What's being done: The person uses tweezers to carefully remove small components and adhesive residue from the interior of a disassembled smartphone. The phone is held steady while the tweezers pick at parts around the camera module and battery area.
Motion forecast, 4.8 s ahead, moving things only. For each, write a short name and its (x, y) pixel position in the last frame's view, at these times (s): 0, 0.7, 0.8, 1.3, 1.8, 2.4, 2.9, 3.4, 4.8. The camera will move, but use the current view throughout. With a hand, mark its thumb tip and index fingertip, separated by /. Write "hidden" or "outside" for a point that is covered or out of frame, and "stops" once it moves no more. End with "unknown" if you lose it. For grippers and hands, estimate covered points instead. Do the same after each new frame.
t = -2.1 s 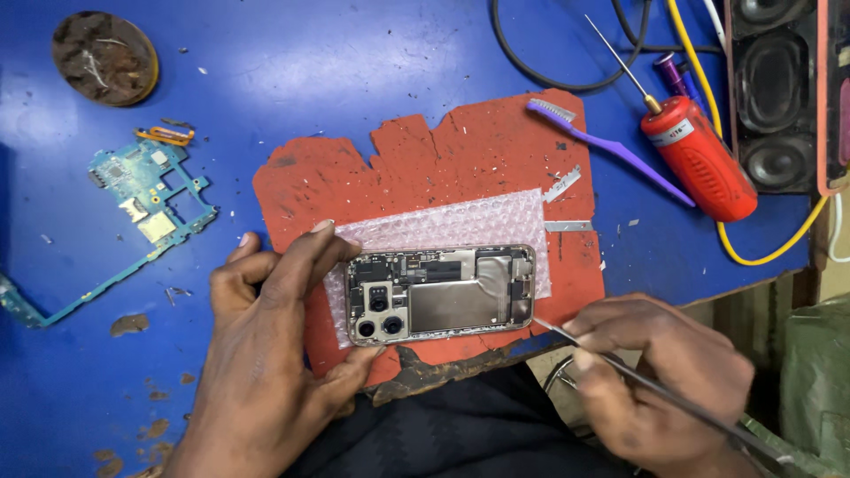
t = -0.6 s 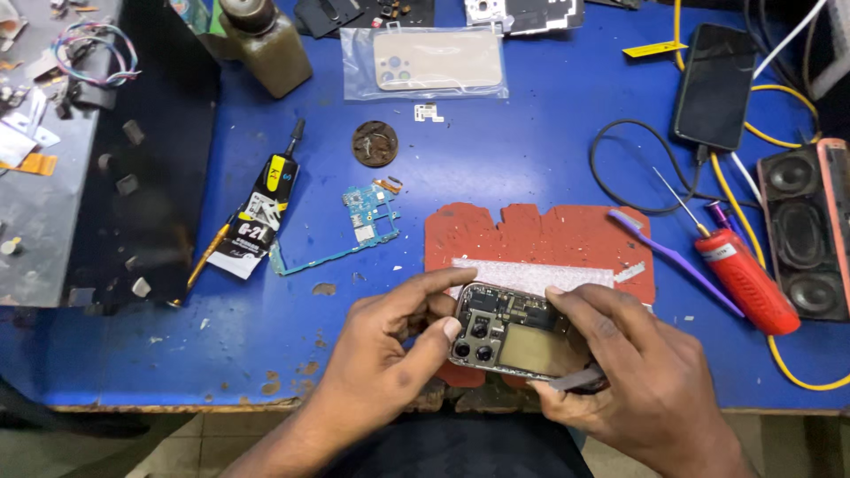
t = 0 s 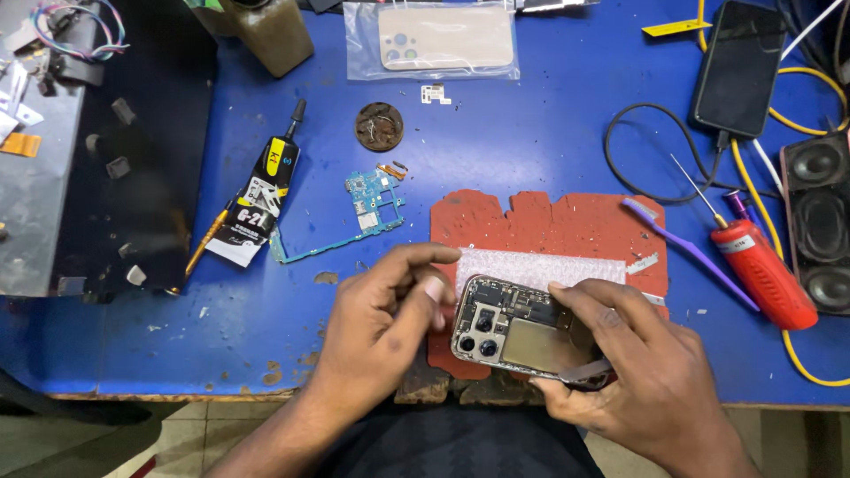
opened smartphone with exposed internals: (534, 333) (523, 329) (524, 333) (535, 314) (527, 311) (530, 308) stops
long metal tweezers: (590, 370) (574, 365) (574, 368) (628, 374) (680, 380) (613, 375) (564, 336) (548, 329) (547, 327)
left hand: (434, 284)/(452, 257) (455, 305)/(473, 268) (452, 285)/(468, 274) (402, 294)/(407, 279) (478, 360)/(466, 262) (474, 357)/(466, 261) (475, 354)/(460, 257) stops
right hand: (542, 378)/(567, 293) (534, 373)/(550, 290) (532, 373)/(544, 289) (568, 369)/(573, 279) (732, 381)/(677, 383) (571, 367)/(594, 355) (521, 314)/(531, 304) (507, 310)/(517, 297) (506, 309)/(516, 295)

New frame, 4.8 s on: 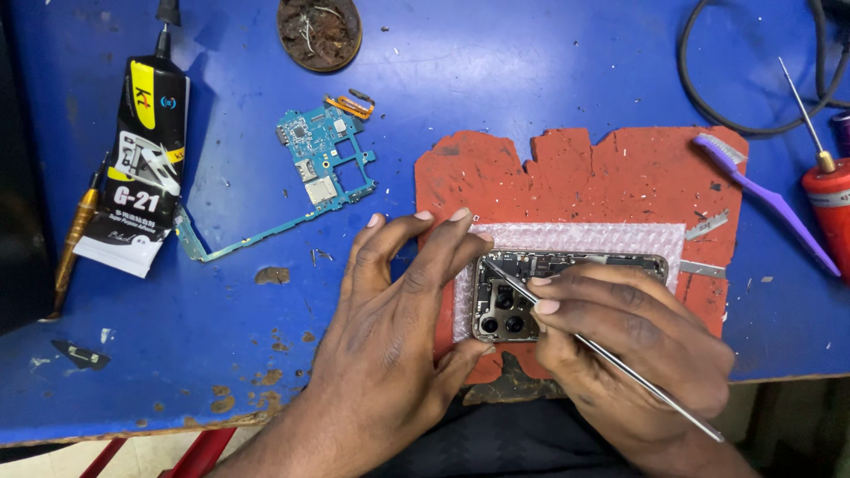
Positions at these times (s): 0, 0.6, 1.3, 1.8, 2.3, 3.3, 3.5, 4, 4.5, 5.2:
long metal tweezers: (603, 352) (591, 358) (588, 365) (635, 368) (605, 370) (690, 363) (737, 365) (821, 376) outside (803, 303)
left hand: (482, 360)/(462, 230) (480, 360)/(455, 218) (476, 360)/(452, 216) (476, 357)/(453, 217) (479, 365)/(444, 210) (478, 353)/(454, 212) (484, 352)/(461, 214) (492, 355)/(487, 219) (500, 357)/(491, 226) (249, 372)/(274, 360)
right hand: (534, 307)/(554, 297) (519, 314)/(541, 296) (528, 317)/(545, 307) (573, 303)/(592, 300) (540, 321)/(557, 310) (618, 296)/(636, 292) (664, 298)/(687, 294) (740, 311)/(772, 304) outside (763, 316)/(819, 288)

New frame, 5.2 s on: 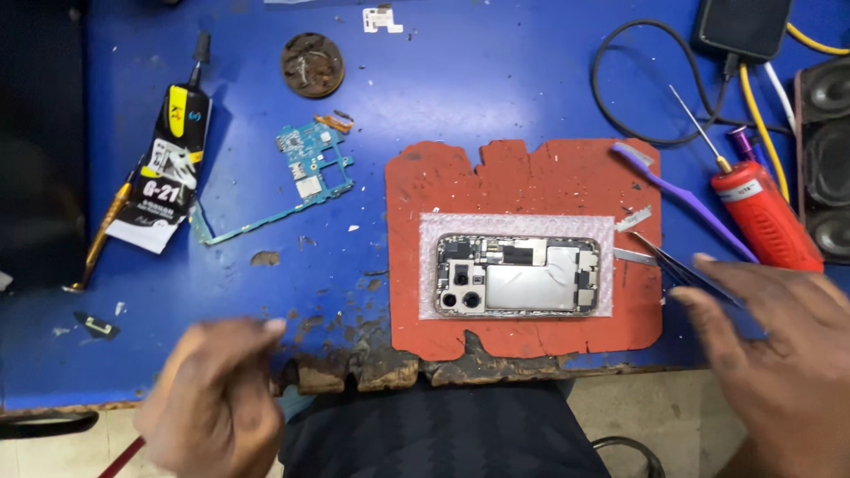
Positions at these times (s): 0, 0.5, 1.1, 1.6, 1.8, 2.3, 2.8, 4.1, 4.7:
opened smartphone with exposed internals: (517, 276) (511, 287) (494, 274) (492, 296) (474, 294) (470, 286) (469, 289) (469, 294) (469, 296)
long metal tweezers: (687, 271) (673, 297) (673, 297) (682, 292) (762, 287) (702, 344) (683, 344) (680, 349) (682, 353)
left hand: (240, 346)/(261, 329) (249, 391)/(251, 377) (369, 435)/(376, 421) (482, 365)/(480, 266) (460, 347)/(464, 251) (474, 335)/(478, 230) (473, 330)/(476, 226) (469, 337)/(468, 233) (467, 340)/(467, 234)
right hand: (667, 289)/(702, 260) (511, 344)/(524, 241) (472, 354)/(544, 260) (692, 310)/(711, 285) (726, 300)/(745, 300) (617, 337)/(642, 328) (595, 335)/(623, 321) (598, 342)/(622, 328) (603, 349)/(623, 332)

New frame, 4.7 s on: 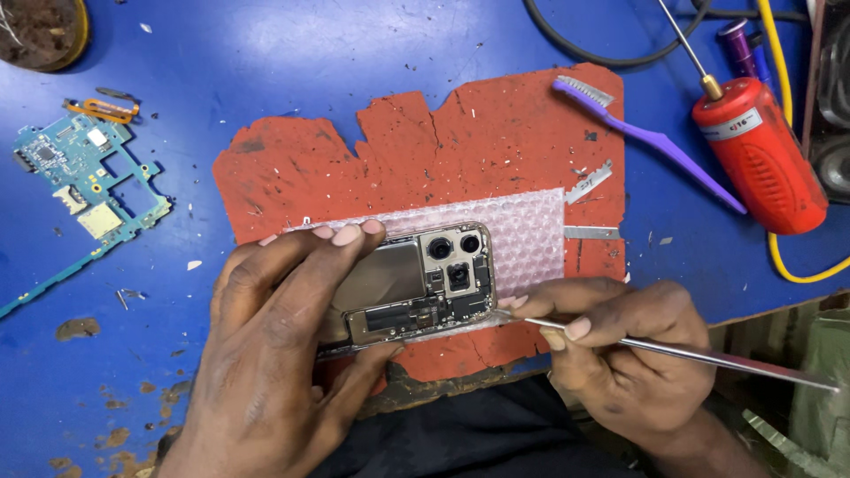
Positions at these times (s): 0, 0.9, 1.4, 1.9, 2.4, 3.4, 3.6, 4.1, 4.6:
long metal tweezers: (664, 349) (665, 355) (664, 355) (663, 354) (665, 367) (664, 373) (659, 374) (684, 352) outside
left hand: (387, 356)/(346, 234) (388, 354)/(349, 234) (387, 356)/(347, 236) (386, 357)/(347, 237) (387, 355)/(347, 235) (393, 347)/(356, 249) (393, 348)/(356, 251) (394, 353)/(357, 241) (445, 461)/(442, 417)
right hand: (563, 340)/(589, 319) (557, 342)/(578, 327) (556, 345)/(584, 330) (558, 342)/(578, 328) (546, 349)/(558, 335) (540, 347)/(555, 334) (535, 347)/(562, 333) (566, 344)/(603, 327) outside

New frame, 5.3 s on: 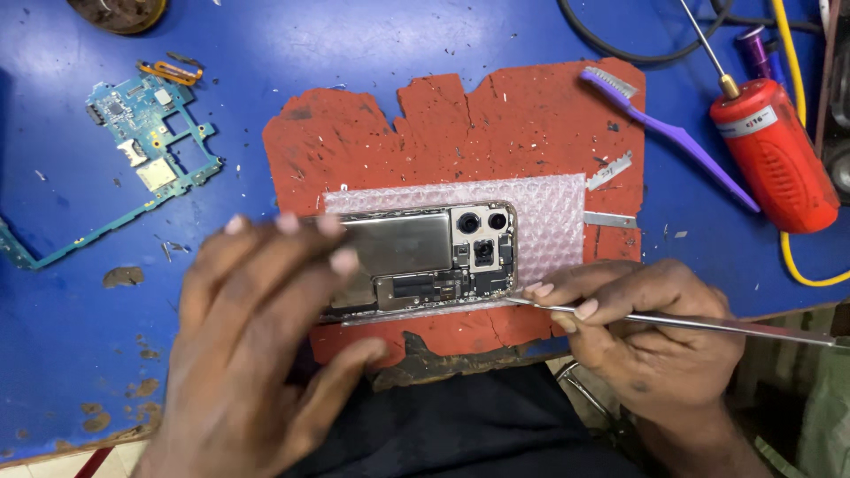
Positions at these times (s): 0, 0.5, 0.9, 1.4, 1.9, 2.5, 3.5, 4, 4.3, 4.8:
opened smartphone with exposed internals: (405, 262) (411, 264) (411, 266) (406, 266) (398, 270) (397, 270) (379, 278) (374, 282) stops
long metal tweezers: (671, 320) (644, 330) (636, 328) (621, 332) (587, 342) (584, 349) (485, 379) (412, 397) (390, 399) (379, 350)
left hand: (376, 349)/(342, 267) (378, 325)/(350, 217) (376, 327)/(348, 217) (371, 326)/(339, 216) (365, 326)/(332, 221) (363, 336)/(333, 222) (355, 341)/(280, 244) (359, 364)/(248, 248) (351, 357)/(233, 241) (344, 341)/(220, 220)
right hand: (573, 319)/(597, 308) (549, 328)/(565, 315) (540, 333)/(549, 314) (521, 330)/(534, 305) (488, 339)/(496, 314) (487, 333)/(495, 308) (397, 349)/(392, 339) (328, 364)/(323, 352) (318, 360)/(310, 356) (308, 314)/(294, 303)

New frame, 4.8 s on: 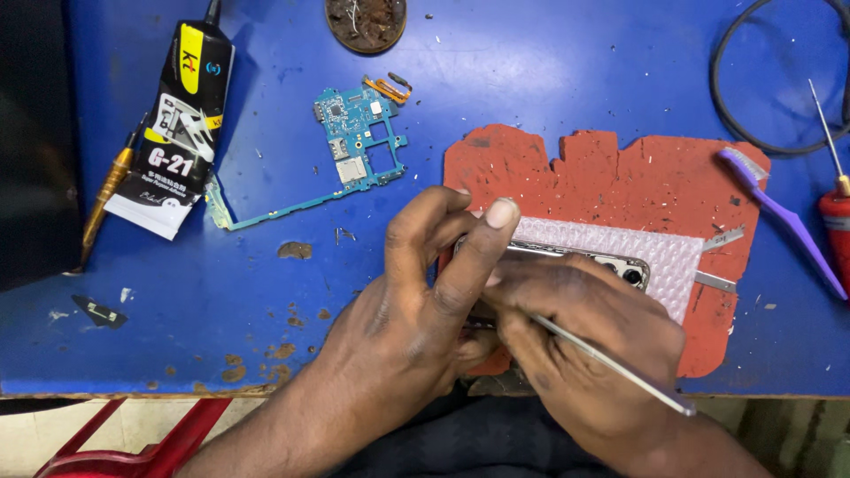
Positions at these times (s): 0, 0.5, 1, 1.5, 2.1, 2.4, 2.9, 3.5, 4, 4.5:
long metal tweezers: (579, 343) (599, 316) (667, 322) (600, 323) (586, 329) (607, 329) (643, 329) (630, 338) (721, 335) (626, 325)
left hand: (488, 334)/(505, 208) (490, 346)/(491, 209) (501, 341)/(495, 202) (500, 351)/(491, 198) (495, 349)/(495, 201) (497, 339)/(499, 200) (499, 343)/(501, 202) (496, 341)/(505, 207) (498, 341)/(506, 204) (502, 346)/(509, 206)
right hand: (496, 302)/(503, 289) (514, 272)/(526, 259) (562, 274)/(582, 257) (511, 278)/(515, 264) (508, 279)/(511, 267) (519, 275)/(534, 264) (545, 276)/(556, 262) (544, 285)/(553, 270) (608, 267)/(629, 268) (536, 271)/(546, 264)

